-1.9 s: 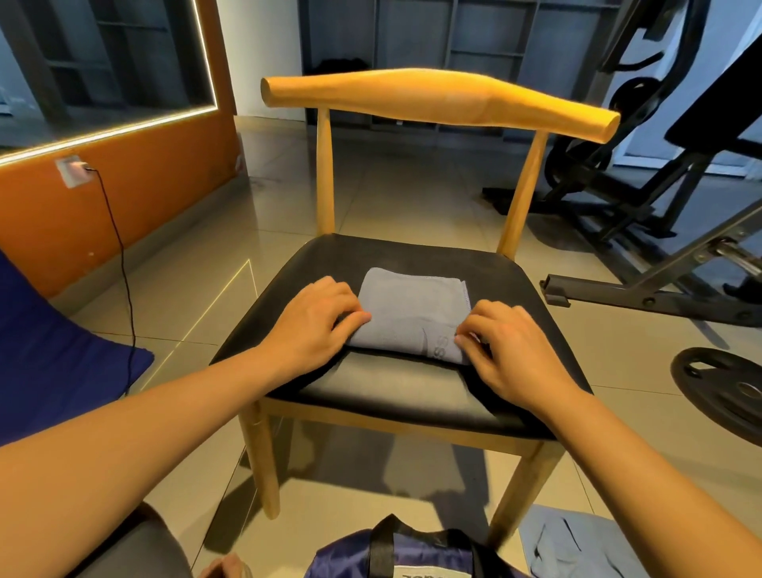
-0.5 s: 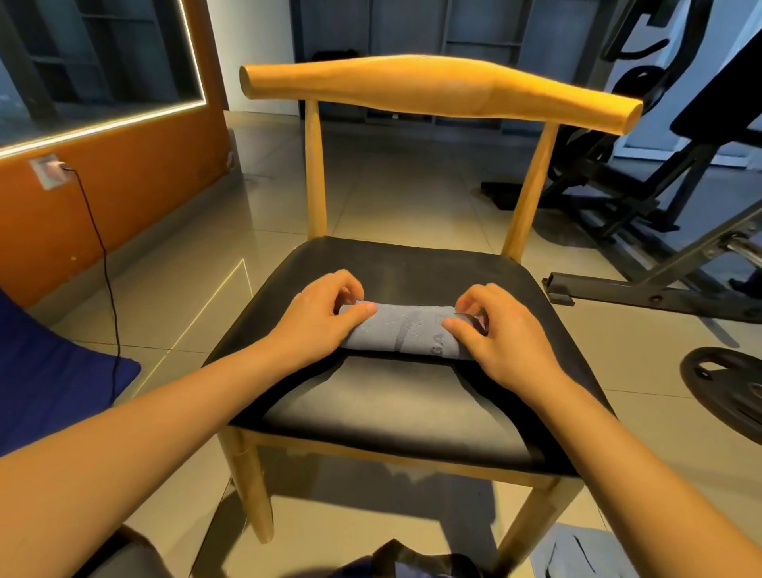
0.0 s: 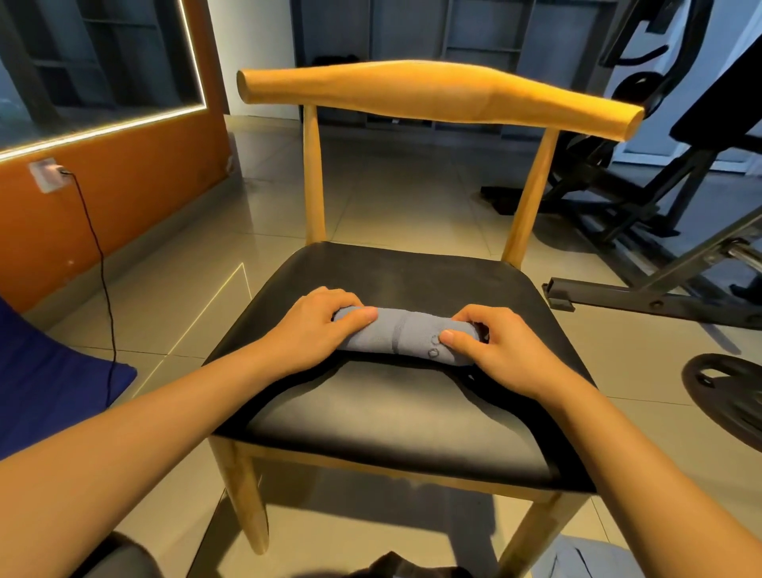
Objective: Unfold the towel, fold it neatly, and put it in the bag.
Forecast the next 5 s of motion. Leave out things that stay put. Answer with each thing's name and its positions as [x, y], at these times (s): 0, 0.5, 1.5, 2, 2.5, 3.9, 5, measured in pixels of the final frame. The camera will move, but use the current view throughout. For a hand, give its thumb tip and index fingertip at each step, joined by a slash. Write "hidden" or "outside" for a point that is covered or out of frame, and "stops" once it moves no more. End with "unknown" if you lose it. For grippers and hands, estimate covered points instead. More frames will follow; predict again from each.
blue-grey towel: [405, 334] [403, 326] outside outside outside outside outside
navy duffel bag: [405, 568] [405, 568] [405, 568] outside outside outside outside
left hand: [374, 311]/[366, 328] [381, 292]/[352, 331] outside outside outside outside outside
right hand: [442, 331]/[446, 335] [447, 306]/[440, 321] outside outside outside outside outside

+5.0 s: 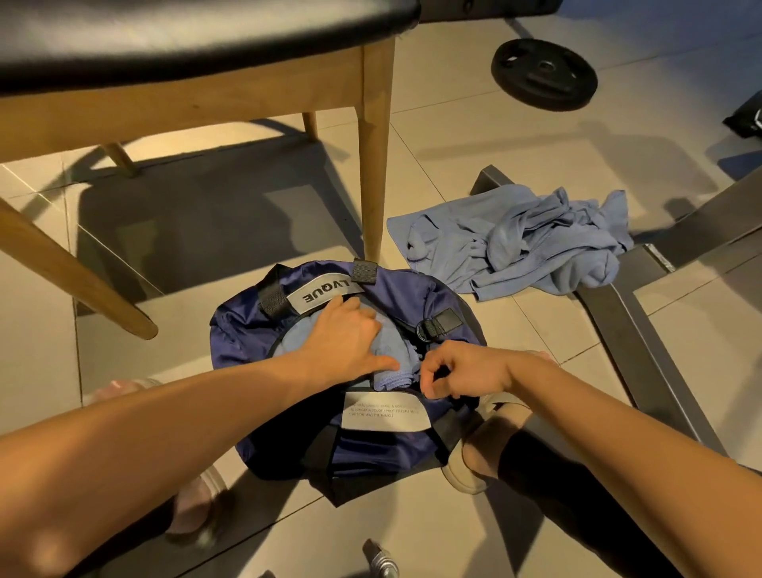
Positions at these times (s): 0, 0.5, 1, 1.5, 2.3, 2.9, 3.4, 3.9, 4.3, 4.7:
blue-grey towel: [391, 352] [390, 329] [390, 329] [390, 329] [390, 329] hidden hidden hidden hidden hidden
blue-grey towel: [542, 238] [542, 238] [542, 238] [549, 231] [522, 150] outside hidden outside outside outside
navy duffel bag: [351, 381] [339, 372] [354, 369] [360, 356] [324, 281] stops
left hand: [400, 363]/[370, 334] [381, 372]/[373, 368] [414, 281]/[409, 258] [427, 261]/[417, 252] [540, 18]/[530, 21] unknown
right hand: [430, 390]/[427, 397] [420, 342]/[421, 352] [478, 254]/[482, 269] [505, 238]/[514, 237] [595, 11]/[581, 25] outside unknown

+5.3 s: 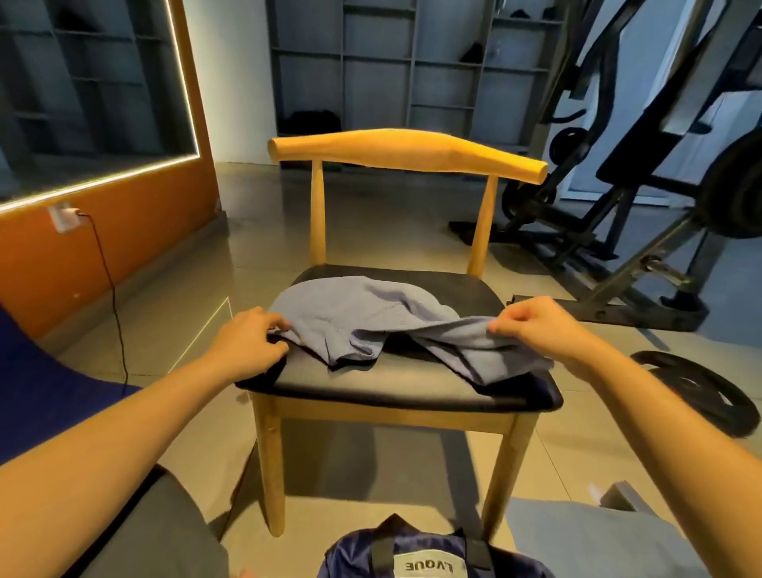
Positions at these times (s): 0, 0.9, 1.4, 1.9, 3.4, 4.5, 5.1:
blue-grey towel: [387, 324] [404, 347] [420, 339] [406, 343] [414, 343] [406, 337] [431, 345]
left hand: [287, 345]/[289, 333] [328, 310]/[324, 313] [349, 263]/[351, 279] [361, 314]/[356, 310] [382, 302]/[384, 311] [396, 288]/[403, 291] [491, 277]/[496, 282]
right hand: [489, 325]/[498, 343] [461, 330]/[463, 326] [527, 259]/[526, 265] [495, 318]/[486, 329] [522, 334]/[528, 343] [489, 282]/[486, 302] [510, 314]/[489, 309]

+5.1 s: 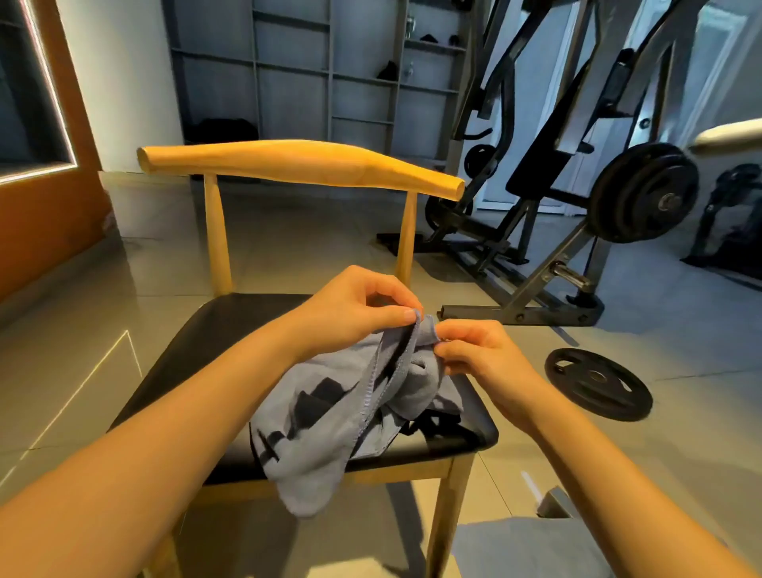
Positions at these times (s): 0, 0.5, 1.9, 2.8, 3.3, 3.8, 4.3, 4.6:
blue-grey towel: [351, 399] [348, 406] [359, 395] [382, 457] [354, 342] [358, 408] stops
left hand: [413, 312]/[420, 317] [409, 318]/[413, 320] [316, 331]/[322, 334] [426, 404]/[436, 400] [325, 238]/[309, 238] [346, 388]/[321, 372] [321, 387]/[340, 351] [337, 386]/[347, 353]
right hand: [439, 350]/[415, 347] [422, 320]/[408, 334] [464, 431]/[465, 450] [506, 446]/[508, 472] [469, 230]/[457, 240] [475, 343]/[469, 351] [477, 343]/[466, 348] [475, 342]/[463, 345]

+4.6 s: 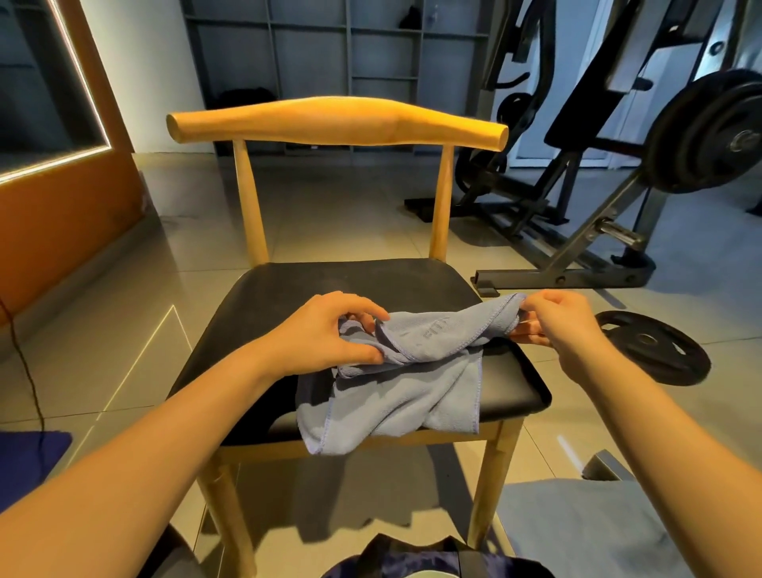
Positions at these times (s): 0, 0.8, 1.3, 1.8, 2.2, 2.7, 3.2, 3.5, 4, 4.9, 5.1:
blue-grey towel: [402, 372] [401, 373] [400, 368] [420, 370] [404, 346] [387, 297] [407, 287] [368, 354] [365, 364] [359, 346] [357, 347]
left hand: [382, 350]/[390, 317] [365, 329]/[389, 322] [372, 282]/[370, 280] [390, 400]/[393, 361] [325, 265]/[327, 266] [229, 163]/[221, 165] [112, 47]/[148, 55] [247, 201]/[253, 205] [289, 268]/[293, 271] [268, 313]/[256, 313] [278, 318]/[258, 323]
right hand: [524, 303]/[511, 307] [524, 304]/[512, 308] [524, 314]/[513, 314] [521, 316]/[512, 313] [535, 293]/[523, 294] [562, 161]/[561, 157] [675, 15]/outside [494, 192]/[487, 191] [444, 264]/[443, 270] [453, 337]/[463, 346] [450, 334]/[462, 348]

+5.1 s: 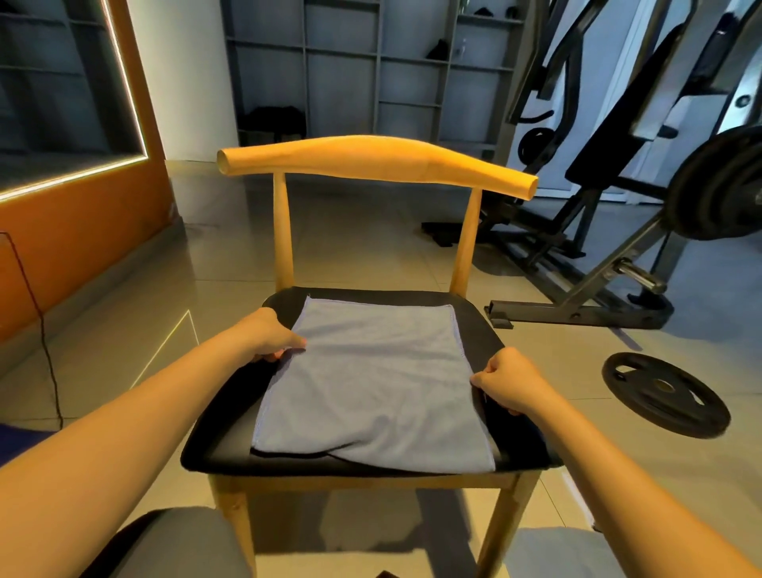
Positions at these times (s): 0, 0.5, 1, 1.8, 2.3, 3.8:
blue-grey towel: [379, 381] [374, 382] [375, 388] [387, 403] [390, 371] [388, 335]
left hand: [304, 346]/[284, 350] [270, 379]/[260, 394] [259, 419]/[244, 443] [238, 423]/[254, 421] [281, 309]/[288, 313] [345, 265]/[323, 239]
right hand: [471, 376]/[482, 392] [481, 428]/[492, 445] [481, 454]/[484, 463] [529, 454]/[516, 436] [510, 334]/[500, 338] [456, 361]/[453, 365]

